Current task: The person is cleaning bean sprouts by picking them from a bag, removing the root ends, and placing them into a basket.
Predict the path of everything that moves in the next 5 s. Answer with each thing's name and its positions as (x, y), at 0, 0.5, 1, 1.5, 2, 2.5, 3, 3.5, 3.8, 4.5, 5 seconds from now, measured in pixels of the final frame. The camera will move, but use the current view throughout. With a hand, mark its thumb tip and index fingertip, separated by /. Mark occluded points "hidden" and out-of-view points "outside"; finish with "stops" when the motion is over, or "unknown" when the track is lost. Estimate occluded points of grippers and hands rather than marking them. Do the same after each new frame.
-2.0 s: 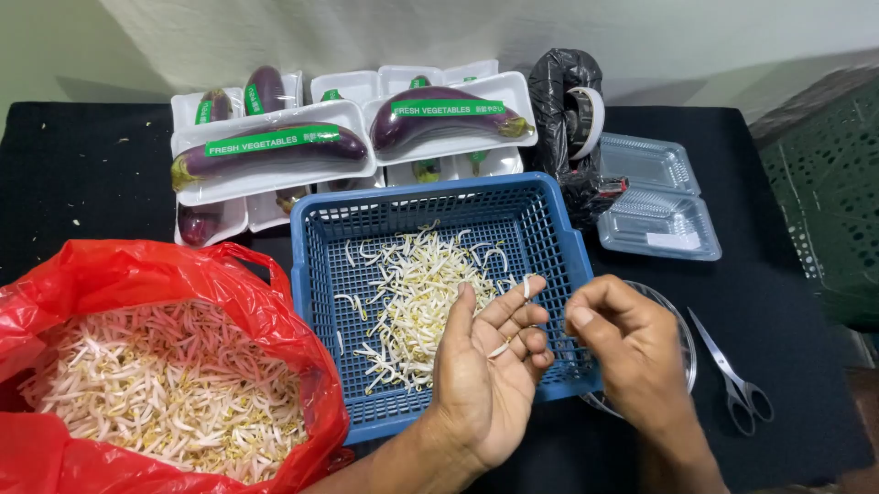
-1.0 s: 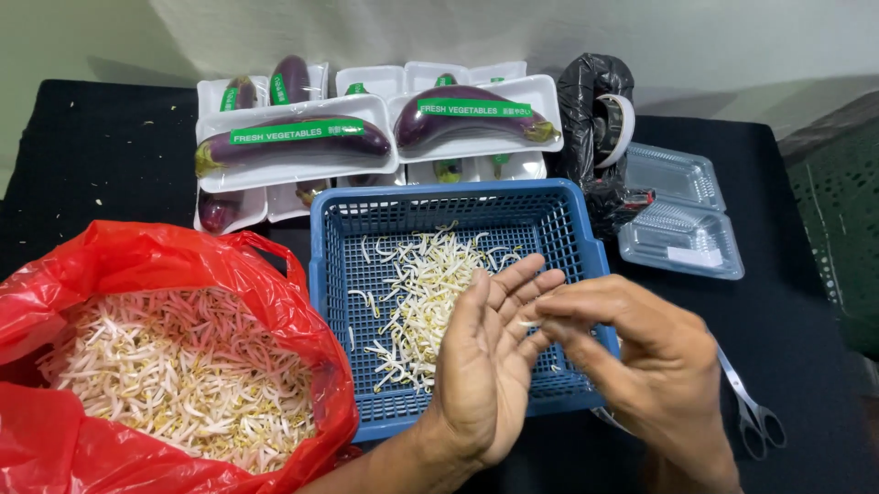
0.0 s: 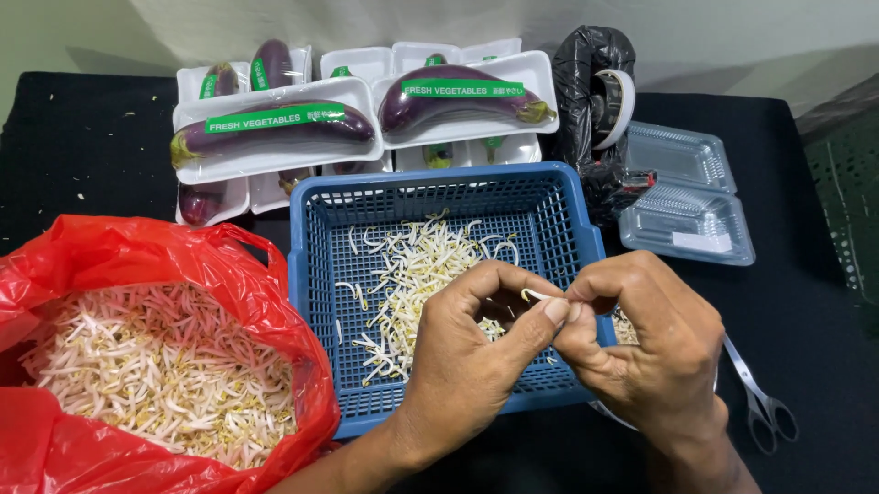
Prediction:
small bunch of bean sprouts: hidden hidden hidden hidden (180, 347) (209, 357) (274, 331) (384, 317) (408, 280) (435, 261) (452, 275)
left hand: (563, 305)/(557, 301) (511, 306)/(502, 305) (228, 366)/(238, 342) (249, 338)/(259, 344) (180, 349)/(182, 333) (171, 330)/(203, 318) (248, 297)/(275, 289) (361, 275)/(385, 262) (393, 231)/(424, 237) (478, 245)/(482, 241) (484, 259)/(490, 260)
right hand: (575, 290)/(579, 305) (693, 331)/(698, 345) (712, 302)/(697, 307) (572, 313)/(576, 290) (553, 292)/(550, 276) (522, 323)/(515, 305) (399, 411)/(388, 367) (405, 359)/(399, 355) (462, 303)/(469, 294) (496, 240)/(492, 248) (504, 258)/(506, 268)

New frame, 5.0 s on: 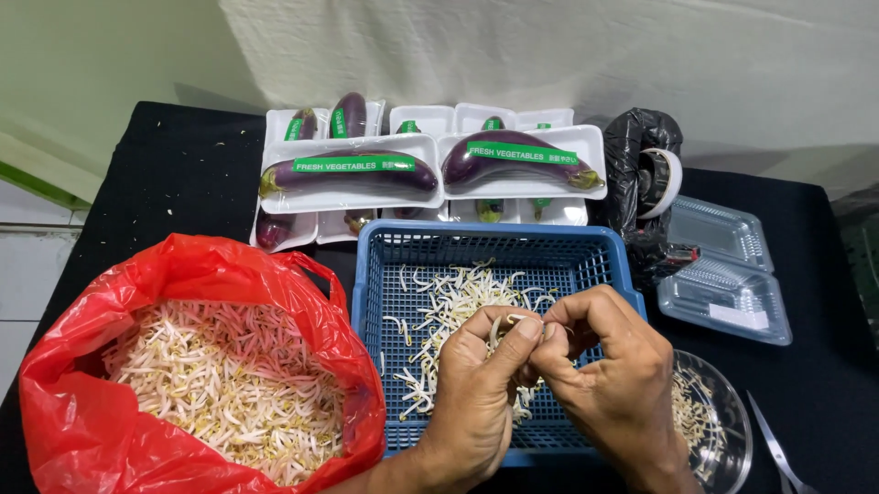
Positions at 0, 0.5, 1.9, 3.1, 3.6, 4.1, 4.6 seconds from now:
small bunch of bean sprouts: (500, 333) (521, 366) (521, 350) (540, 375) (530, 374) (535, 365) (532, 365)
left hand: (532, 323)/(536, 323) (482, 300)/(572, 309) (576, 340)/(573, 328) (503, 298)/(583, 311) (500, 300)/(578, 314) (584, 349)/(581, 345) (587, 354)/(589, 352)
right hand: (551, 325)/(553, 335) (696, 443)/(692, 408) (575, 329)/(583, 332) (623, 420)/(620, 401) (555, 393)/(545, 371) (602, 332)/(598, 327) (586, 348)/(594, 349)

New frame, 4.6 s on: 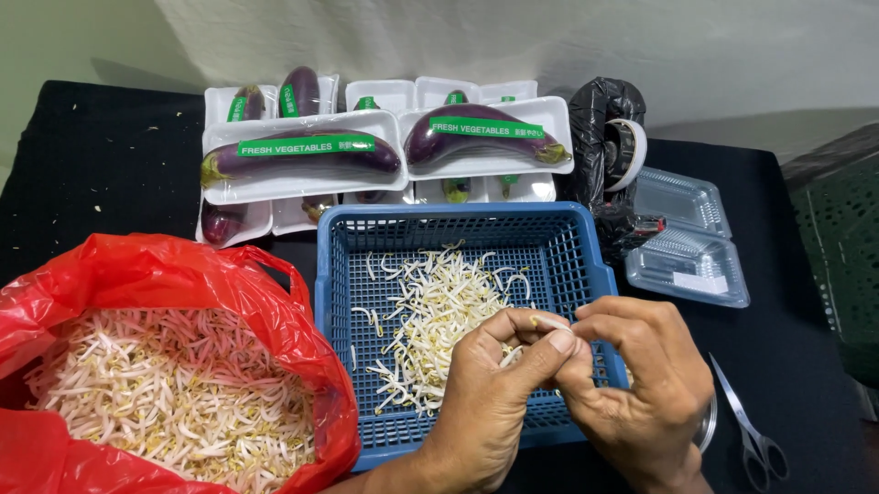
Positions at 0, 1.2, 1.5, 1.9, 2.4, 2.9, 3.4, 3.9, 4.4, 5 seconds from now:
small bunch of bean sprouts: (514, 353) (513, 375) (519, 370) (528, 373) (521, 374) (522, 373) (524, 371) (525, 370) (534, 386) (525, 368)
left hand: (570, 338)/(571, 336) (470, 288)/(563, 293) (500, 305)/(560, 308) (544, 324)/(559, 327) (529, 308)/(557, 309) (549, 342)/(563, 314) (560, 334)/(558, 329) (471, 291)/(577, 302) (492, 304)/(572, 311) (587, 364)/(586, 339)
right hand: (569, 332)/(578, 332) (527, 372)/(517, 355) (551, 358)/(551, 320) (568, 337)/(571, 332) (577, 329)/(575, 325) (578, 331)/(583, 326) (565, 328)/(574, 326) (675, 413)/(674, 388) (556, 377)/(531, 347) (592, 360)/(596, 346)

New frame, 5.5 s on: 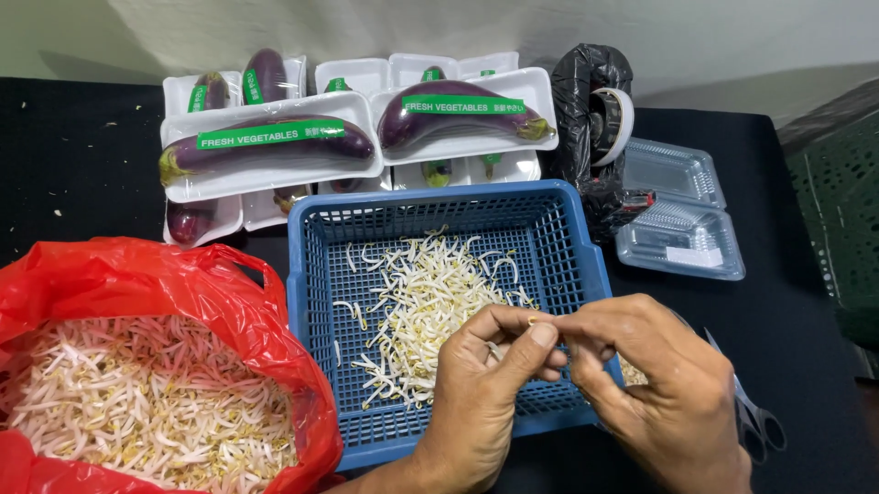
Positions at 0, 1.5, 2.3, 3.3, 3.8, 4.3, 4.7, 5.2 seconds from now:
small bunch of bean sprouts: (497, 353) (512, 377) (497, 334) (505, 357) (516, 350) (504, 336) (507, 360) (509, 349)
left hand: (548, 330)/(550, 325) (459, 289)/(553, 289) (540, 315)/(549, 310) (441, 275)/(550, 278) (446, 285)/(540, 274) (546, 321)/(544, 313) (506, 289)/(526, 305) (445, 283)/(530, 269)
right hand: (566, 341)/(559, 324) (523, 368)/(523, 337) (552, 314)/(555, 318) (656, 370)/(663, 392) (524, 361)/(534, 337) (550, 319)/(564, 320) (635, 329)/(632, 349) (546, 410)/(560, 362)

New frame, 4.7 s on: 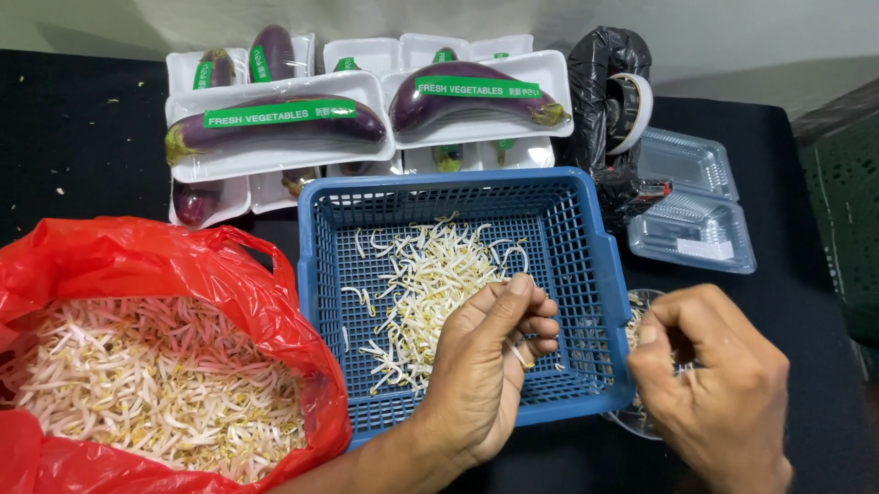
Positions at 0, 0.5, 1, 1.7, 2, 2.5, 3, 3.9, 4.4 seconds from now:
small bunch of bean sprouts: (521, 353) (523, 342) (530, 347) (543, 348) (546, 352) (550, 347) (551, 341) (566, 314) (551, 316)
left hand: (521, 281)/(540, 298) (459, 274)/(546, 261) (499, 286)/(555, 273) (550, 320)/(578, 289) (550, 324)/(569, 285) (559, 329)/(556, 269) (551, 317)/(548, 270) (568, 319)/(578, 290) (572, 326)/(568, 304)
right hand: (652, 324)/(648, 344) (559, 404)/(576, 356) (578, 368)/(581, 359) (677, 373)/(681, 352) (593, 371)/(599, 345) (566, 335)/(568, 331) (558, 354)/(559, 336) (584, 330)/(584, 329) (589, 327)/(595, 341)

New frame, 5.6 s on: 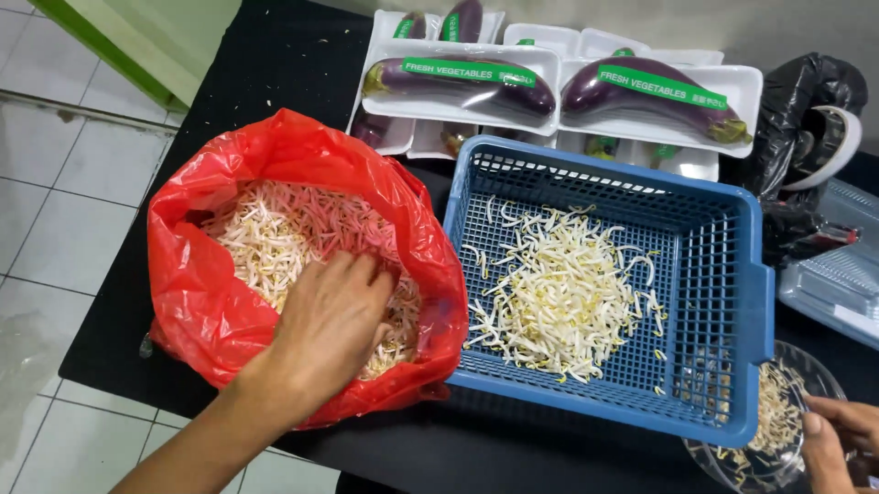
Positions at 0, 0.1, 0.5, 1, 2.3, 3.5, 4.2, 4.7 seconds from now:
small bunch of bean sprouts: hidden hidden (379, 273) (331, 262) (635, 285) (619, 266) (623, 268) (638, 287)
left hand: (388, 327)/(378, 290) (354, 305)/(375, 302) (384, 284)/(372, 274) (298, 241)/(346, 230) (626, 229)/(687, 230) (682, 258)/(692, 270) (680, 264)/(682, 256) (701, 281)/(693, 278)
right hand: (805, 411)/(807, 401) (803, 410)/(803, 401) (734, 400)/(730, 375) (668, 398)/(651, 359) (673, 287)/(677, 253) (736, 255)/(735, 260) (744, 264)/(737, 251) (727, 255)/(728, 285)

